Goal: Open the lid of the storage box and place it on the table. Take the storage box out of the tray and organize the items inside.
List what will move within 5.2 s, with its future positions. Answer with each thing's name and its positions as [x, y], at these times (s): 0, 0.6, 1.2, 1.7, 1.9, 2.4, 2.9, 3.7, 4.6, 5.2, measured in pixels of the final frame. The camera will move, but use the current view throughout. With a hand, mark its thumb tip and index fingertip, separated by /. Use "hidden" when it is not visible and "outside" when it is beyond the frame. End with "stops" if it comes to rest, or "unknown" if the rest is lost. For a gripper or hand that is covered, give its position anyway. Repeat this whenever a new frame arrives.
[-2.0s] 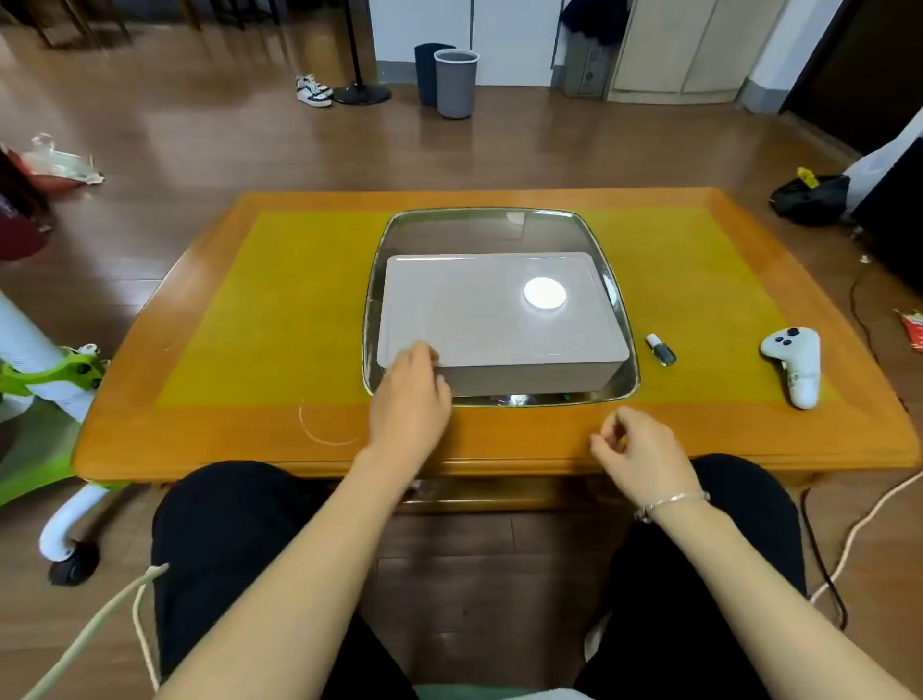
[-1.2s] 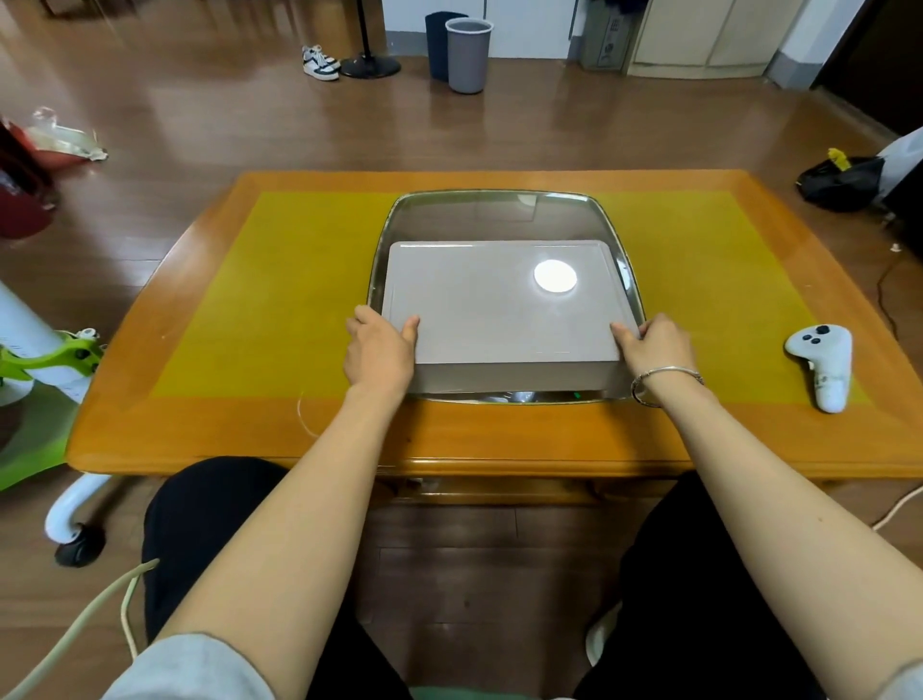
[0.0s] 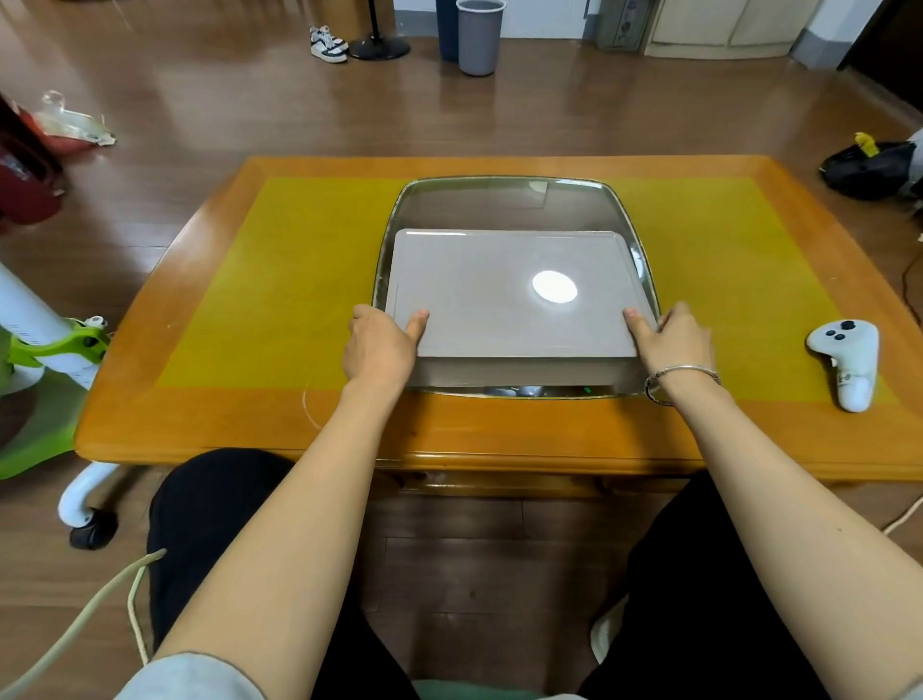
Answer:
gray box lid: [518, 292] [517, 284] [530, 253] [559, 136] [543, 155] [491, 207] [447, 232] [285, 225] [322, 324] [305, 317]
left hand: [420, 308]/[366, 315] [425, 308]/[383, 320] [398, 272]/[366, 277] [450, 142]/[429, 55] [476, 95]/[488, 37] [405, 212]/[416, 179] [353, 259]/[343, 228] [196, 303]/[185, 285] [233, 365]/[230, 353] [368, 358]/[341, 338]
right hand: [629, 308]/[656, 328] [622, 306]/[643, 325] [628, 259]/[635, 253] [637, 168]/[647, 168] [607, 209]/[604, 217] [544, 288]/[551, 257] [544, 270]/[543, 265] [491, 322]/[496, 303] [490, 328]/[495, 342] [492, 328]/[498, 344]

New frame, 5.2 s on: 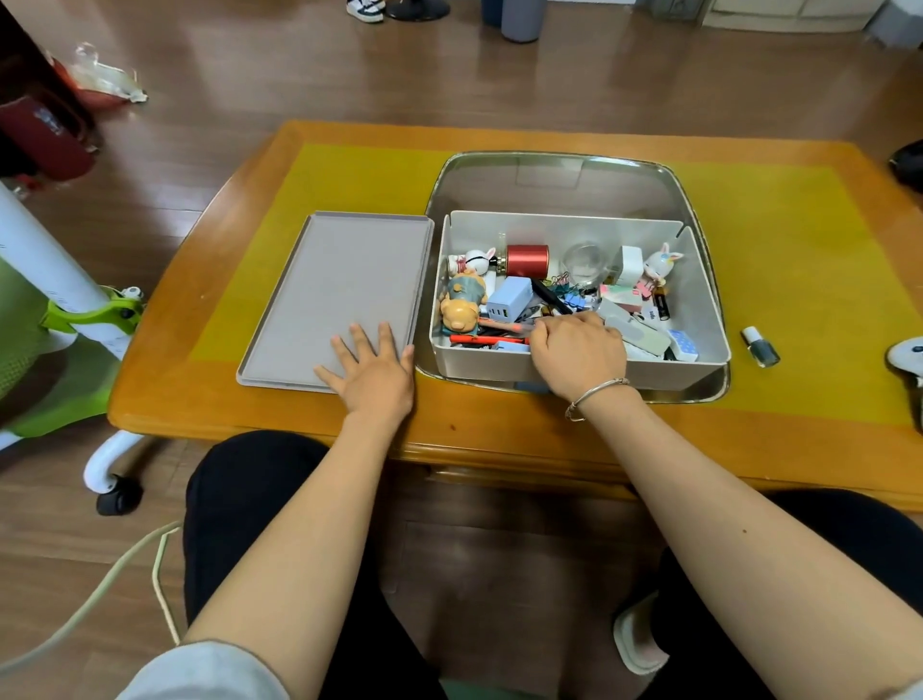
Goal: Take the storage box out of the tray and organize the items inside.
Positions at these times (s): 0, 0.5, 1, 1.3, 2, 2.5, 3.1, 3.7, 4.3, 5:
gray box lid: [345, 297] [311, 292] [309, 299] [312, 299] stops
gray storage box: [575, 300] [575, 300] [575, 300] [575, 300] [576, 303] [559, 328] [532, 343] [524, 342] stops
small dark bottle with white cap: [760, 346] [760, 346] [760, 346] [760, 346] [760, 346] [760, 346] [760, 346] [731, 349] [686, 313] [657, 326]
left hand: [407, 344]/[379, 321] [368, 339]/[345, 315] [366, 349]/[344, 325] [367, 353]/[346, 326] [463, 314]/[435, 240] [437, 340]/[412, 271] [399, 348]/[383, 281] [396, 343]/[384, 276] [397, 347]/[384, 279] [585, 358]/[591, 311]
right hand: [544, 322]/[547, 338] [544, 322]/[548, 341] [545, 321]/[546, 337] [549, 322]/[549, 304] [688, 340]/[715, 284] [694, 367]/[687, 317] [713, 351]/[720, 334] [737, 367]/[731, 353] [677, 326]/[691, 308] [653, 335]/[662, 315]

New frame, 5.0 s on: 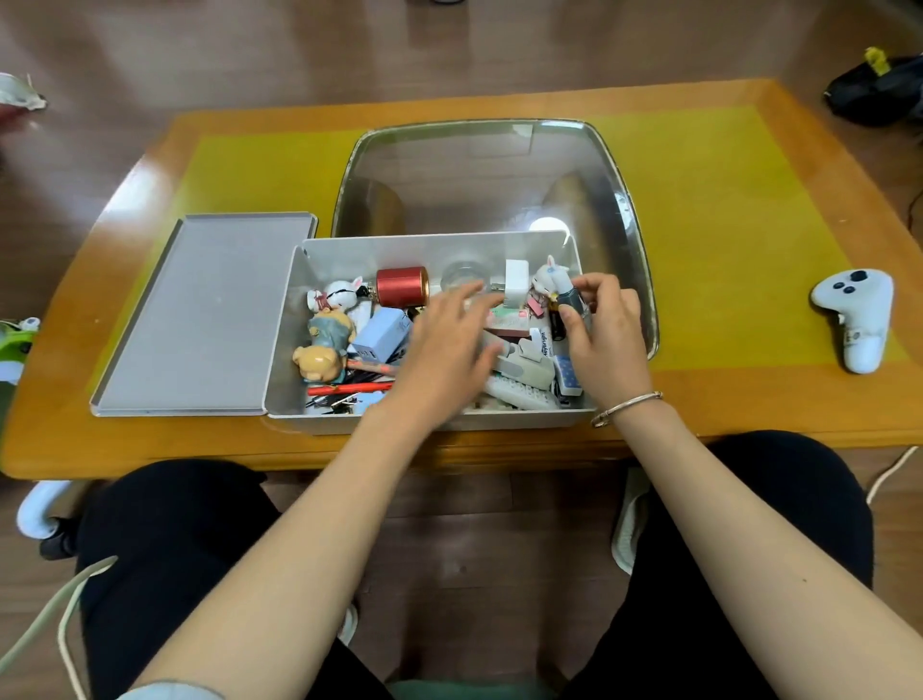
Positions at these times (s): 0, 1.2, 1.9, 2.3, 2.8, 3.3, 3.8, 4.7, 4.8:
small dark bottle with white cap: [570, 296] [573, 286] [570, 286] [572, 287] [583, 281] [595, 282] [594, 285] [583, 285] [583, 284]
white rabbit figurine: [549, 279] [549, 279] [549, 279] [549, 279] [549, 279] [559, 311] [467, 286] [349, 370] [349, 370]
left hand: [498, 339]/[499, 288] [501, 319]/[469, 304] [545, 325]/[535, 291] [500, 319]/[497, 317] [427, 287]/[438, 263] [565, 333]/[560, 303] [473, 291]/[462, 280] [552, 358]/[560, 322] [546, 365]/[563, 342]
right hand: [566, 307]/[573, 284] [570, 301]/[579, 280] [569, 301]/[578, 280] [569, 298]/[580, 278] [581, 293]/[590, 274] [592, 298]/[598, 273] [589, 296]/[595, 274] [586, 301]/[585, 278] [584, 301]/[584, 276]

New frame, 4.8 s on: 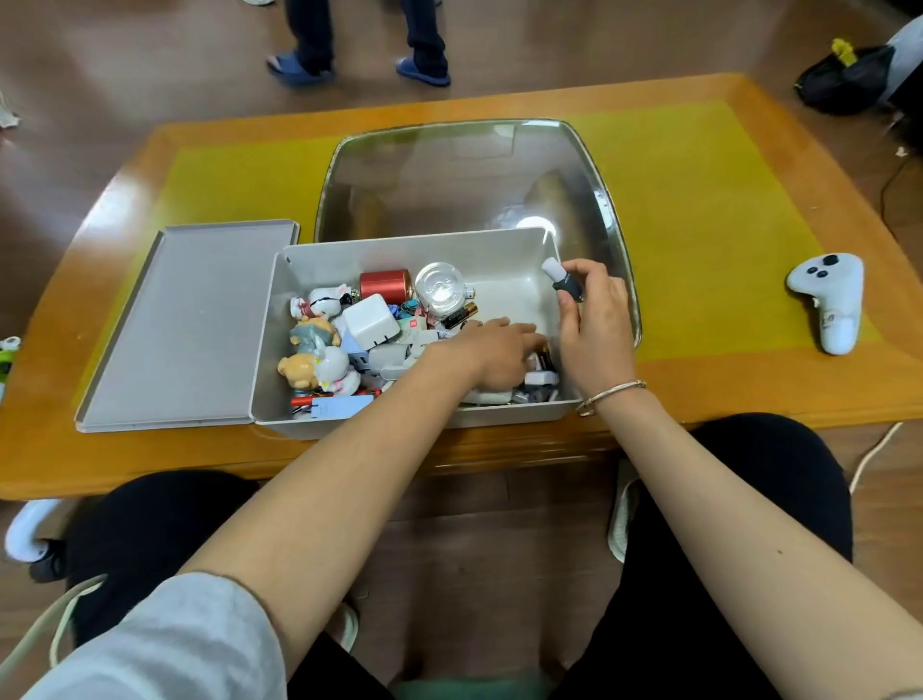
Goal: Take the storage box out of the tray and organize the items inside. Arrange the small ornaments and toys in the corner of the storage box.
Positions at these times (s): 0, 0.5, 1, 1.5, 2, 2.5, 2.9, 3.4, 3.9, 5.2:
small dark bottle with white cap: [562, 279] [550, 283] [535, 290] [506, 307] [505, 316] [520, 325] [531, 289] [531, 289] [532, 288] hidden
left hand: [531, 360]/[548, 338] [515, 342]/[524, 335] [539, 297]/[534, 308] [504, 299]/[491, 308] [504, 312]/[490, 300] [500, 335]/[512, 317] [508, 339]/[528, 284] [508, 346]/[532, 290] [505, 345]/[532, 290] [297, 335]/[286, 317]
right hand: [565, 295]/[563, 271] [550, 299]/[555, 275] [531, 311]/[543, 285] [561, 301]/[561, 276] [560, 295]/[556, 275] [554, 287]/[544, 302] [560, 283]/[550, 300] [563, 283]/[553, 300] [562, 285]/[565, 280] [452, 300]/[448, 272]

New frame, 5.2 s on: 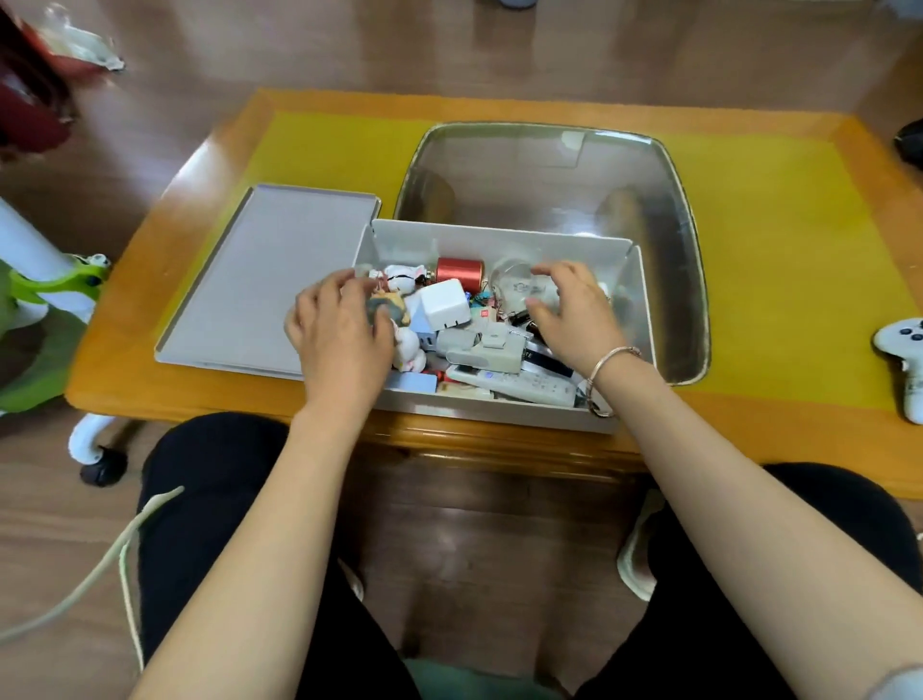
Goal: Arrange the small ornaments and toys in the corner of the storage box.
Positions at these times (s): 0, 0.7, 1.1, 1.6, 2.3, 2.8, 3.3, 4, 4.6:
white rabbit figurine: [408, 349] [408, 349] [408, 349] [403, 344] [434, 295] [543, 310] [526, 314] [523, 321] [581, 285]
black and white figurine: [402, 279] [402, 279] [402, 279] [402, 279] [402, 279] [402, 279] [409, 278] [395, 237] [480, 267]
clear round jar: [515, 284] [506, 280] [485, 269] [473, 274] stops
left hand: [378, 305]/[369, 286] [350, 321]/[358, 294] [350, 316]/[360, 294] [430, 356]/[408, 314] [440, 309]/[421, 280] [381, 271]/[383, 259] [406, 279]/[407, 256] [393, 251]/[386, 218] [487, 279]/[481, 230]
right hand: [529, 297]/[529, 269] [494, 266]/[503, 242] [472, 272]/[480, 230] [472, 271]/[472, 228] [430, 335]/[422, 276] [517, 329]/[533, 288] [524, 324]/[515, 300] [509, 334]/[501, 320] [563, 290]/[574, 266]

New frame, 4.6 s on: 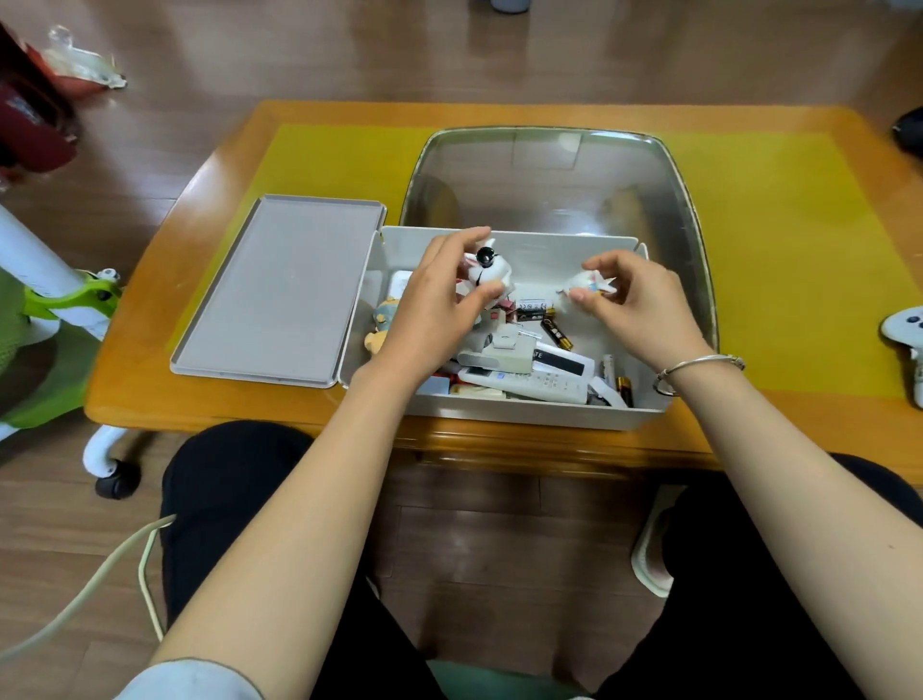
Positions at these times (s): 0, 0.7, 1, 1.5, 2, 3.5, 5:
white rabbit figurine: [588, 284] [618, 268] [611, 274] [614, 274] [609, 278] [583, 281] [597, 281]
black and white figurine: [490, 270] [566, 301] [565, 312] [571, 303] [564, 316] [565, 315] [576, 288]
left hand: [497, 281]/[489, 234] [579, 309]/[555, 300] [572, 322]/[544, 309] [576, 316]/[561, 303] [570, 327]/[552, 308] [576, 324]/[561, 301] [573, 296]/[572, 275]
right hand: [572, 290]/[581, 266] [630, 277]/[627, 250] [621, 280]/[618, 255] [622, 281]/[627, 252] [614, 286]/[617, 261] [594, 258]/[591, 256] [620, 256]/[611, 253]

